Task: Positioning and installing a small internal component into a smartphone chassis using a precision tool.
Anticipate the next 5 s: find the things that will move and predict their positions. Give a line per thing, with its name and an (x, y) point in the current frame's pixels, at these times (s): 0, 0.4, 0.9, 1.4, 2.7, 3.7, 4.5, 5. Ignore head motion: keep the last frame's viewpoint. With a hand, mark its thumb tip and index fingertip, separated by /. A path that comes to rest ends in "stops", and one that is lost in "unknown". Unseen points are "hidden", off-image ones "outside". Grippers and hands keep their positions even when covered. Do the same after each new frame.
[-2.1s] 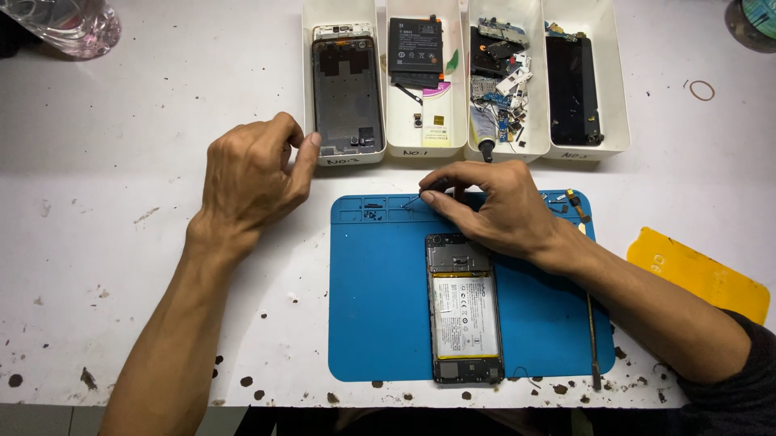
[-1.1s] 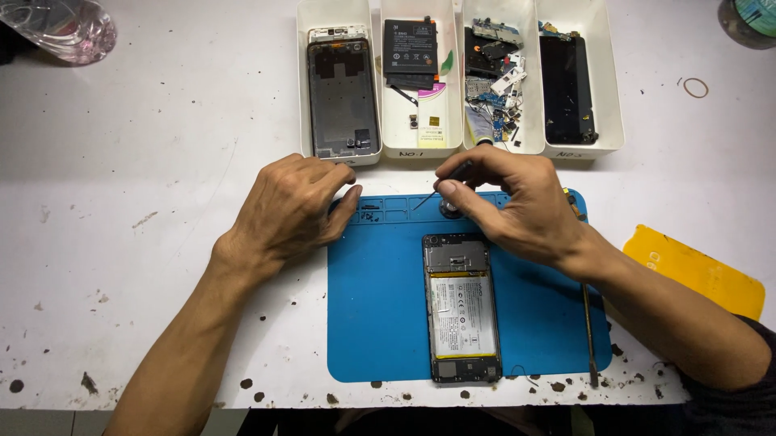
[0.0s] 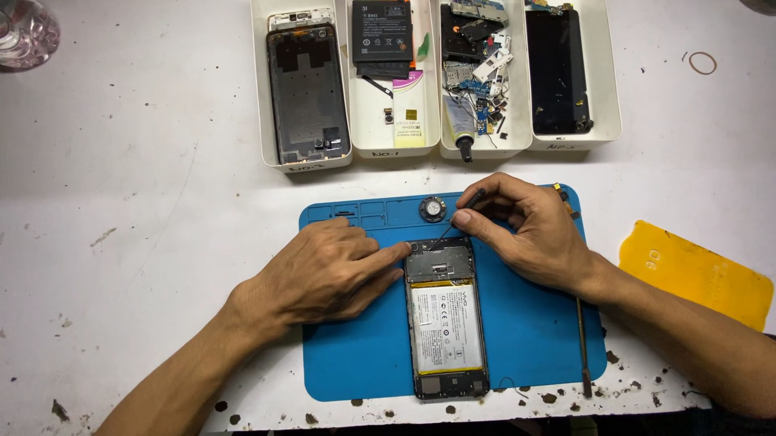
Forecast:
small dark precision screwdriver: (462, 212) (461, 213) (463, 211) (462, 214) (464, 221) (458, 229) (455, 241) (456, 241)
left hand: (396, 265)/(408, 250) (399, 283)/(397, 278) (417, 320)/(381, 319) (412, 293)/(391, 294) (411, 262)/(420, 240) (413, 261)/(423, 259) stops
right hand: (462, 214)/(457, 203) (461, 216)/(455, 203) (459, 221)/(458, 206) (459, 217)/(454, 204) (466, 225)/(460, 212) (460, 230)/(455, 216) (460, 242)/(451, 229) (461, 242)/(456, 230)

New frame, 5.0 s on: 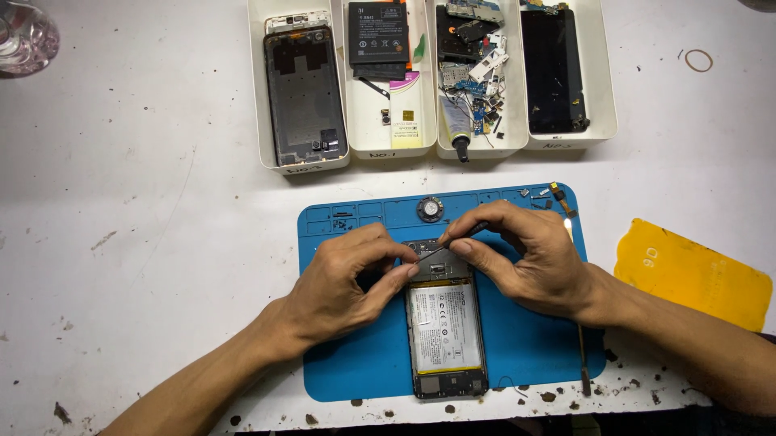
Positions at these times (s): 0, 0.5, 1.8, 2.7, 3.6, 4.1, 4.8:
small dark precision screwdriver: (453, 240) (454, 238) (429, 248) (433, 242) stops
left hand: (411, 260)/(417, 259) (400, 260)/(412, 256) (397, 264)/(412, 258) (398, 268)/(411, 263) stops
right hand: (459, 241)/(453, 229) (458, 238)/(450, 227) (441, 254)/(421, 241) (445, 242)/(422, 229) (441, 242)/(427, 235) (442, 245)/(425, 238) (443, 239)/(422, 231)

